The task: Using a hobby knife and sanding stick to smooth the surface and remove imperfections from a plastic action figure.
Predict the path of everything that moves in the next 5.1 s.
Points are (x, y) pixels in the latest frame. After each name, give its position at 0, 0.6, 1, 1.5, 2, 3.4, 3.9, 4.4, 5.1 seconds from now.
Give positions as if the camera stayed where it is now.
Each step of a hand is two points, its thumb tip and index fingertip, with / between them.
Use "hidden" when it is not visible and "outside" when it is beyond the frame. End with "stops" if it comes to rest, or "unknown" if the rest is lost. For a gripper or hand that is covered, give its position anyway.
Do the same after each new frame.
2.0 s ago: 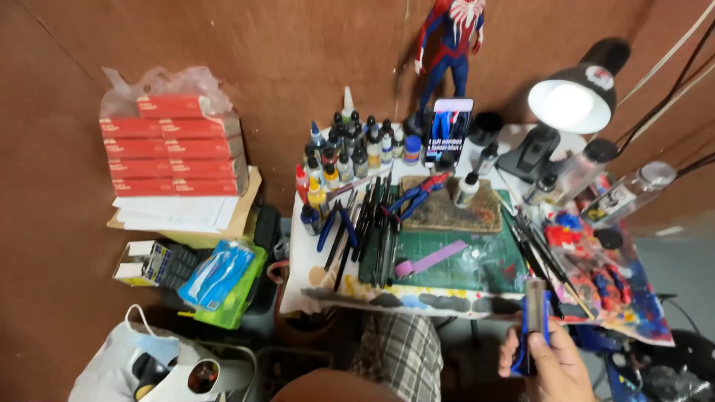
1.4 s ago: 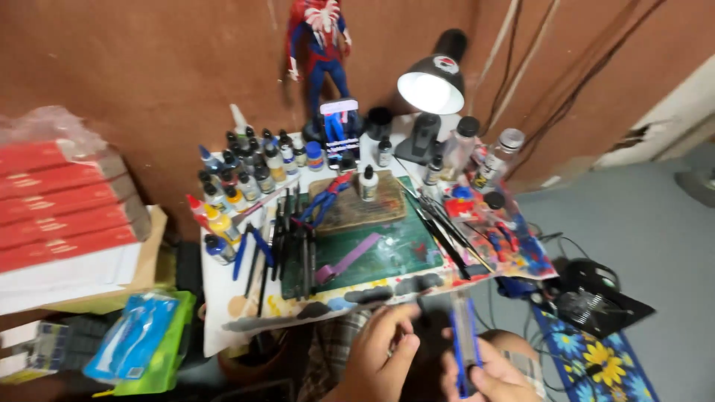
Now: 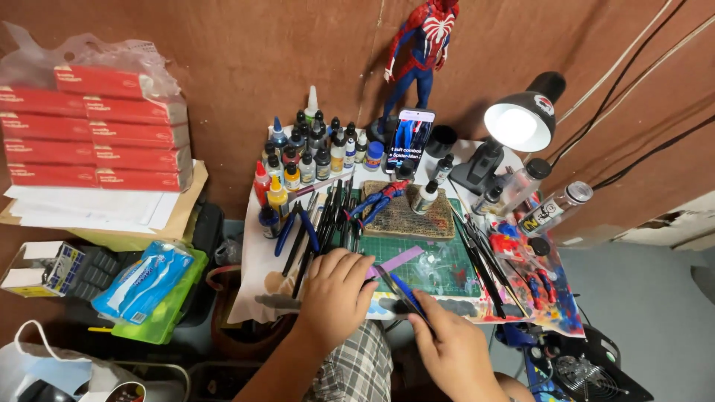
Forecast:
blue utility knife: (407, 299) (407, 307) (449, 280) (449, 278) (477, 268) (409, 291) (406, 293) (402, 292) (411, 292)
roll of purple masking tape: (367, 271) (366, 270) (366, 270) hidden hidden (338, 232) stops
left hand: (374, 280)/(372, 260) (371, 278)/(371, 264) (366, 272)/(369, 262) (339, 257)/(350, 235) (334, 247)/(347, 231) (373, 287)/(367, 276) (370, 284)/(367, 276) stops
right hand: (414, 320)/(416, 293) (414, 331)/(414, 301) (460, 304)/(459, 284) (458, 295)/(455, 277) (490, 289)/(484, 274) (418, 320)/(421, 289) (413, 321)/(414, 292) (409, 320)/(411, 291) (418, 319)/(420, 289)

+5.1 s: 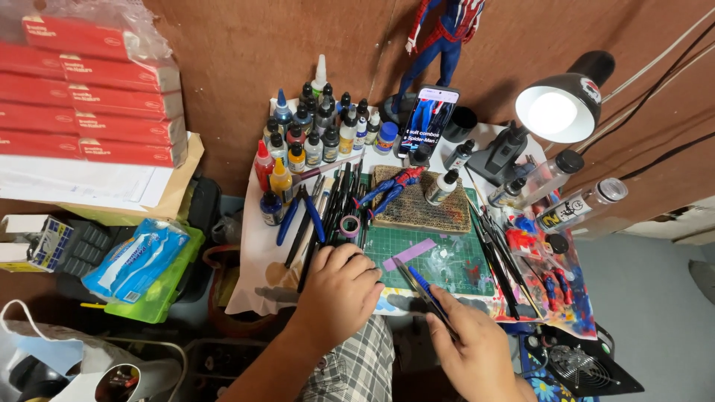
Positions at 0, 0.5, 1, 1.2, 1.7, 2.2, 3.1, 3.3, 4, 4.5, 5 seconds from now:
blue utility knife: (425, 291) (417, 291) (427, 290) (423, 290) (436, 305) (426, 289) (433, 303) (432, 304) (429, 303) (424, 297) (438, 293)
left hand: (382, 281)/(379, 274) (382, 280)/(379, 274) (382, 280)/(379, 273) (381, 279)/(378, 274) (381, 281)/(379, 274) (381, 279)/(379, 273) (383, 278)/(386, 266) (383, 279)/(387, 266) (384, 280)/(389, 268) (380, 278)/(388, 261) (374, 271)/(384, 249)
right hand: (431, 321)/(435, 289) (424, 320)/(425, 288) (433, 320)/(437, 288) (428, 315)/(432, 284) (440, 326)/(442, 292) (431, 315)/(431, 283) (452, 319)/(443, 296) (451, 318)/(441, 295) (449, 316)/(438, 293) (447, 312)/(437, 290) (465, 316)/(454, 288)

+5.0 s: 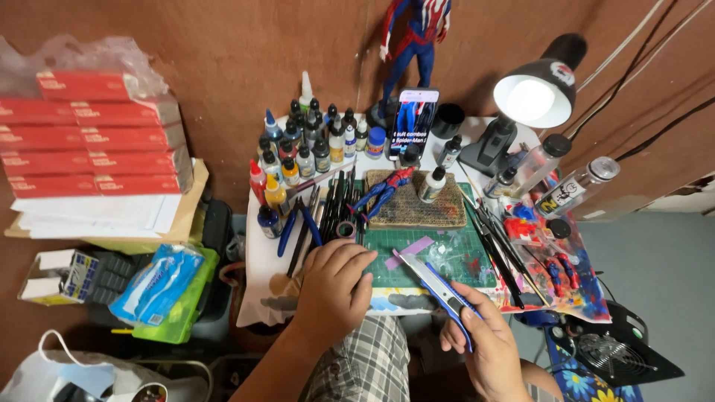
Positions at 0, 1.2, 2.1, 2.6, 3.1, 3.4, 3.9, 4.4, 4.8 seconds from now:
blue utility knife: (438, 289) (535, 331) (551, 392) outside outside outside outside outside outside
small Spider-Man action figure: (385, 190) (415, 193) (487, 310) (453, 313) (441, 314) (456, 325) (470, 323) (478, 332) (474, 332)
tiny piece of purple tape: (395, 252) (493, 271) (507, 330) (517, 370) (537, 375) outside outside outside (500, 396)
left hand: (368, 273)/(376, 251) (407, 213)/(406, 233) (477, 333)/(484, 344) (472, 345)/(473, 348) (471, 354)/(471, 342) (482, 367)/(485, 361) (490, 372)/(493, 361) stops
right hand: (466, 310)/(454, 283) (563, 361)/(542, 317) unknown

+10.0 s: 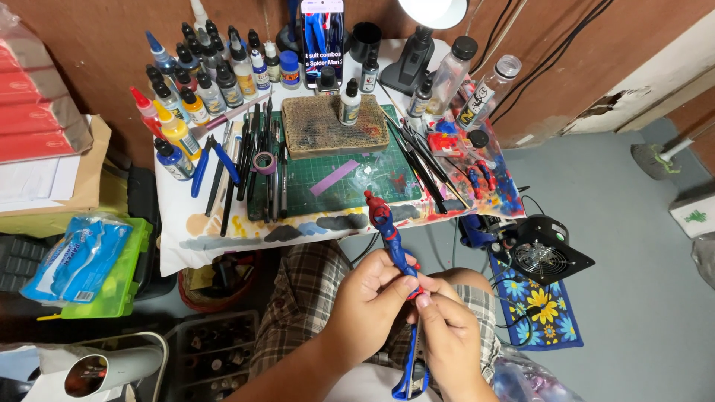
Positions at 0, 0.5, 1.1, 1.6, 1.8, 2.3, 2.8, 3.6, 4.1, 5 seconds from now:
blue utility knife: (413, 352) (413, 355) (413, 352) (425, 342) (434, 330) (421, 339) (419, 334) (431, 333) (378, 324) (352, 240)
small Spider-Man action figure: (392, 240) (394, 247) (384, 236) (374, 231) (376, 231) (383, 239) (382, 238) (374, 239) (272, 227) (304, 153)
left hand: (413, 279)/(414, 268) (414, 283)/(417, 272) (405, 272)/(407, 261) (396, 263)/(398, 257) (400, 267)/(402, 257) (406, 274)/(409, 262) (406, 275)/(409, 265) (396, 273)/(396, 262) (296, 253)/(303, 241) (301, 178)/(297, 172)
right hand: (422, 298)/(407, 319) (423, 296)/(409, 320) (420, 299)/(406, 318) (444, 295)/(421, 318) (427, 294)/(429, 305) (415, 291)/(414, 300) (417, 287)/(417, 290) (439, 283)/(434, 280) (388, 331)/(376, 328) (343, 223)/(338, 210)

